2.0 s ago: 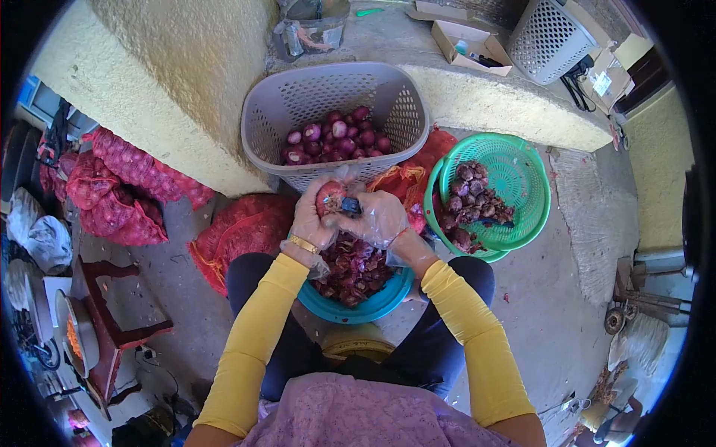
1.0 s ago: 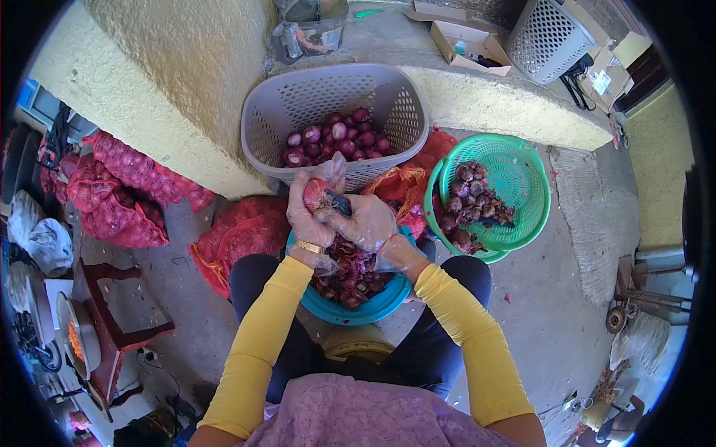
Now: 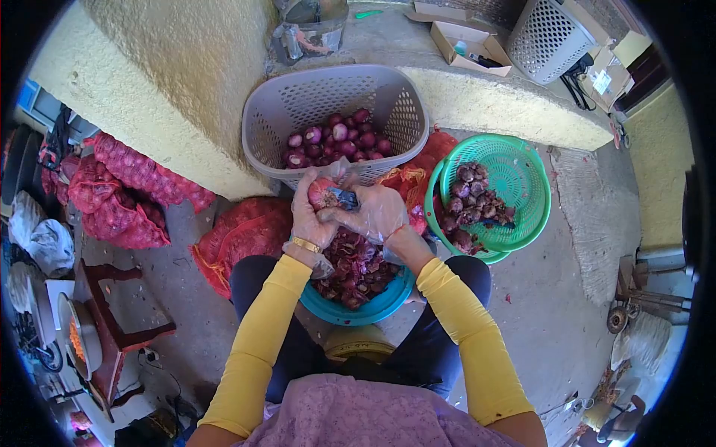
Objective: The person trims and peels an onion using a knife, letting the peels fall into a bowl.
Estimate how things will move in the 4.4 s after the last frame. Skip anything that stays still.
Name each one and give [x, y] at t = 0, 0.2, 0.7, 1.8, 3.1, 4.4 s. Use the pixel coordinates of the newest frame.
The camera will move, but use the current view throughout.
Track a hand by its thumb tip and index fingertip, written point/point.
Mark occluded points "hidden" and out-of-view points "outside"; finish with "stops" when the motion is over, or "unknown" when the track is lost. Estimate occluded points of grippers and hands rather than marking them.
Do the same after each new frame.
small dark-handled knife: [347, 200] [341, 201] [351, 195] [340, 207] [358, 178] [354, 178]
left hand: [312, 169]/[331, 172] [301, 168]/[320, 158] [315, 173]/[332, 166] [292, 168]/[318, 159] [337, 195]/[329, 167] [300, 169]/[319, 165]
right hand: [327, 215]/[348, 198] [322, 212]/[341, 203] [329, 213]/[352, 188] [317, 223]/[339, 209] [348, 184]/[349, 171] [356, 189]/[354, 177]

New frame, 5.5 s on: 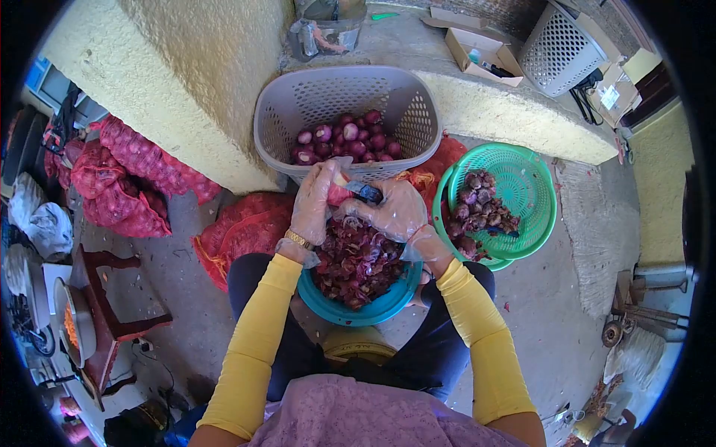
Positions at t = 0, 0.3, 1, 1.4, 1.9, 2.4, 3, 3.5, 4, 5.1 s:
small dark-handled knife: [366, 192] [367, 191] [369, 195] [368, 197] [364, 209] [369, 190] [371, 193] [357, 219] [370, 190] [358, 232]
left hand: [325, 164]/[341, 168] [328, 164]/[342, 173] [329, 166]/[343, 173] [330, 165]/[342, 166] [322, 161]/[343, 162] [325, 162]/[343, 160] [329, 164]/[341, 156] [329, 164]/[346, 166] [329, 165]/[345, 159] [313, 158]/[331, 152]
right hand: [348, 209]/[360, 187] [349, 206]/[361, 188] [347, 205]/[363, 194] [347, 205]/[366, 195] [346, 225]/[373, 211] [346, 204]/[366, 189] [351, 199]/[361, 188] [344, 236]/[362, 219] [351, 204]/[367, 188] [349, 253]/[369, 230]

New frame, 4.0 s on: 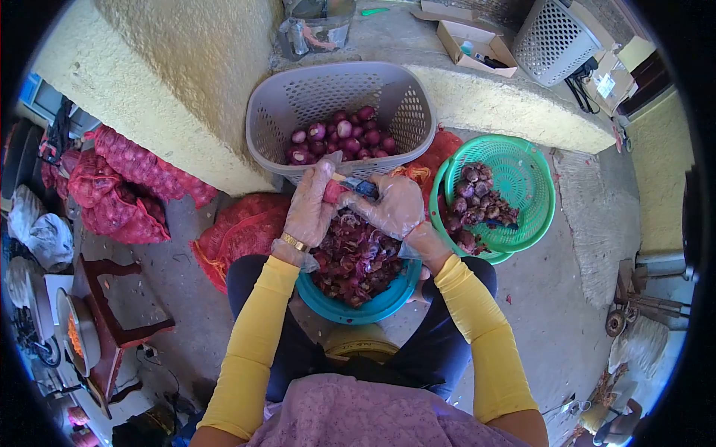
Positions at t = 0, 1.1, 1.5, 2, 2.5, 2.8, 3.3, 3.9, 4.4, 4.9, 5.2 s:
red onion: [333, 189] [324, 178] [325, 182] [332, 192] [339, 196] [337, 197] [335, 201] [339, 199] [342, 206] [342, 197] [345, 197]
small dark-handled knife: [364, 188] [353, 230] [357, 233] [368, 199] [367, 202] [365, 203] [364, 209] [367, 204] [360, 221] [377, 197] [375, 193]
left hand: [320, 164]/[337, 158] [304, 158]/[323, 151] [305, 158]/[326, 158] [318, 160]/[343, 173] [328, 166]/[351, 182] [332, 171]/[350, 180] [331, 175]/[344, 183] [332, 173]/[348, 185] [339, 176]/[347, 182] [332, 172]/[347, 170] [334, 173]/[349, 172]
right hand: [344, 203]/[361, 185] [345, 251]/[365, 228] [349, 259]/[371, 230] [351, 222]/[372, 199] [348, 220]/[368, 201] [353, 219]/[374, 205] [354, 226]/[374, 212] [353, 220]/[379, 206] [348, 239]/[366, 216] [360, 228]/[376, 195] [360, 212]/[374, 186]

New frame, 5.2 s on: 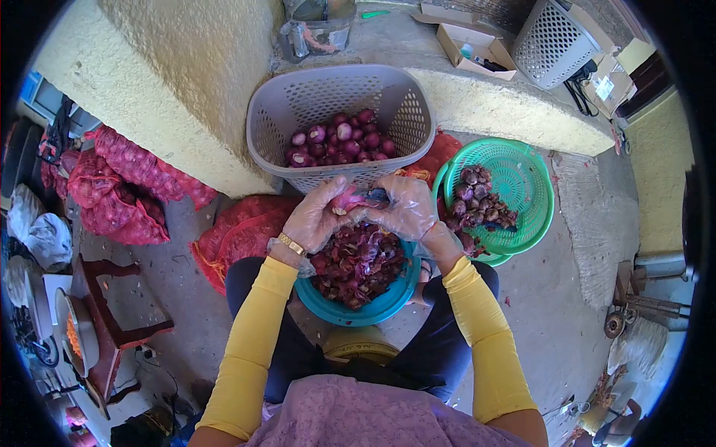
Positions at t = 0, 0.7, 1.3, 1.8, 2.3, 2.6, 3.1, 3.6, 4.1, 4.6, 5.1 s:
red onion: [346, 200] [347, 197] [346, 201] [330, 190] [332, 187] [338, 193] [348, 197] [346, 200] [345, 200] [346, 198] [342, 193]
small dark-handled knife: [375, 196] [382, 188] [372, 201] [373, 210] [370, 222] [379, 193] [382, 190] [377, 195] [379, 198] [378, 198] [375, 207]
left hand: [335, 176]/[350, 175] [337, 176]/[352, 177] [339, 178]/[347, 187] [316, 166]/[329, 167] [320, 167]/[330, 166] [323, 169]/[344, 171] [336, 173]/[352, 177] [334, 171]/[353, 175] [333, 170]/[355, 176] [332, 171]/[354, 178] [328, 168]/[345, 171]
right hand: [360, 215]/[374, 189] [364, 201]/[367, 191] [360, 216]/[360, 213] [359, 241]/[361, 231] [360, 249]/[360, 237] [362, 211]/[368, 192] [363, 213]/[369, 189] [362, 212]/[375, 197] [362, 212]/[382, 203] [364, 211]/[383, 202] [359, 226]/[379, 210]

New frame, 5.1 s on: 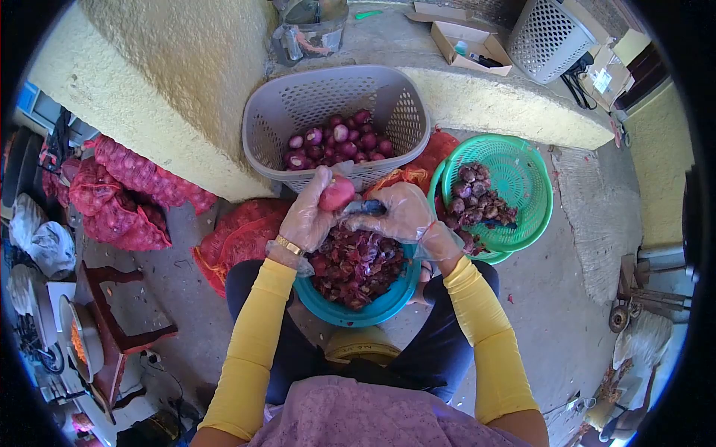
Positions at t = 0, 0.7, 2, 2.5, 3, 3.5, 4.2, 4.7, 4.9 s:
red onion: [337, 194] [340, 199] [321, 189] [323, 189] [319, 186] [323, 187] [322, 184] [335, 183] [337, 183]
small dark-handled knife: [370, 208] [370, 194] [348, 191] [350, 194] [354, 192] [354, 190] [362, 180] [367, 174] [364, 174]
left hand: [322, 170]/[339, 173] [323, 171]/[345, 171] [299, 167]/[317, 156] [297, 167]/[322, 154] [289, 168]/[315, 155] [295, 168]/[321, 154] [293, 169]/[316, 154] [315, 172]/[327, 160] [321, 172]/[330, 159]
right hand: [354, 227]/[374, 210] [354, 208]/[363, 185] [328, 204]/[343, 187] [328, 208]/[350, 194] [334, 208]/[343, 179] [336, 204]/[353, 187] [332, 195]/[342, 183] [353, 185]/[356, 172] [354, 182]/[358, 172]

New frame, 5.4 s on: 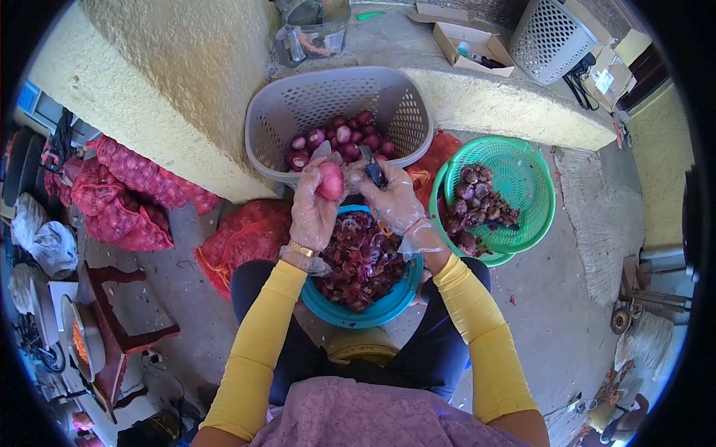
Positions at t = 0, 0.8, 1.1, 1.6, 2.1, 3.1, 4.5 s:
small dark-handled knife: [374, 171] [370, 180] [365, 191] [377, 177] [375, 178] [372, 175] [356, 209]
left hand: [310, 170]/[322, 158] [320, 171]/[328, 161] [309, 166]/[316, 153] [315, 171]/[328, 159] [323, 172]/[336, 160] [315, 168]/[328, 156] [301, 164]/[310, 148]
right hand: [355, 182]/[353, 175] [349, 185]/[346, 184] [343, 204]/[344, 200] [348, 188]/[353, 177] [357, 183]/[360, 172] [355, 190]/[363, 182] [344, 219]/[349, 208]

